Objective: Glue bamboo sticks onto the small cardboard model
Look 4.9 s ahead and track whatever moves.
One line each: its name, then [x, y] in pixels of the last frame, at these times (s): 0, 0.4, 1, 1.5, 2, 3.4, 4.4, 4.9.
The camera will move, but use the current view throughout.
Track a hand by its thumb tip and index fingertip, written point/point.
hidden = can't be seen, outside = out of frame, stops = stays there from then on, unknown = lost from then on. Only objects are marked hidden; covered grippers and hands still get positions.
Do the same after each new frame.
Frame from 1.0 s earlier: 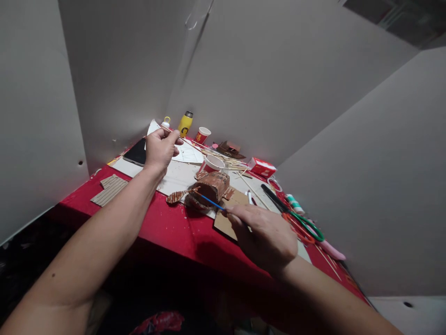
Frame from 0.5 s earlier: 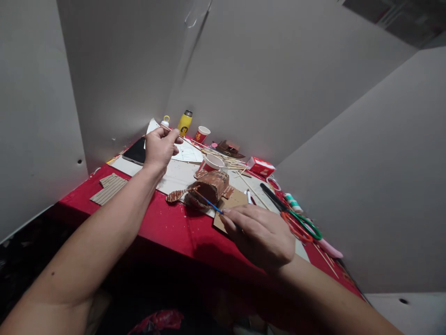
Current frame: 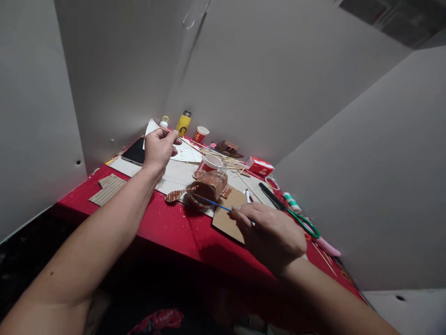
blue paintbrush: [217, 205] [220, 202] [230, 196] [232, 204] [229, 207] [227, 202] [230, 203] [232, 201]
right hand: [231, 211]/[227, 219] [234, 207]/[229, 212] [244, 198]/[239, 198] [244, 213]/[237, 211] [237, 227]/[236, 221] [239, 222]/[241, 215] [242, 213]/[240, 212] [246, 213]/[243, 211]

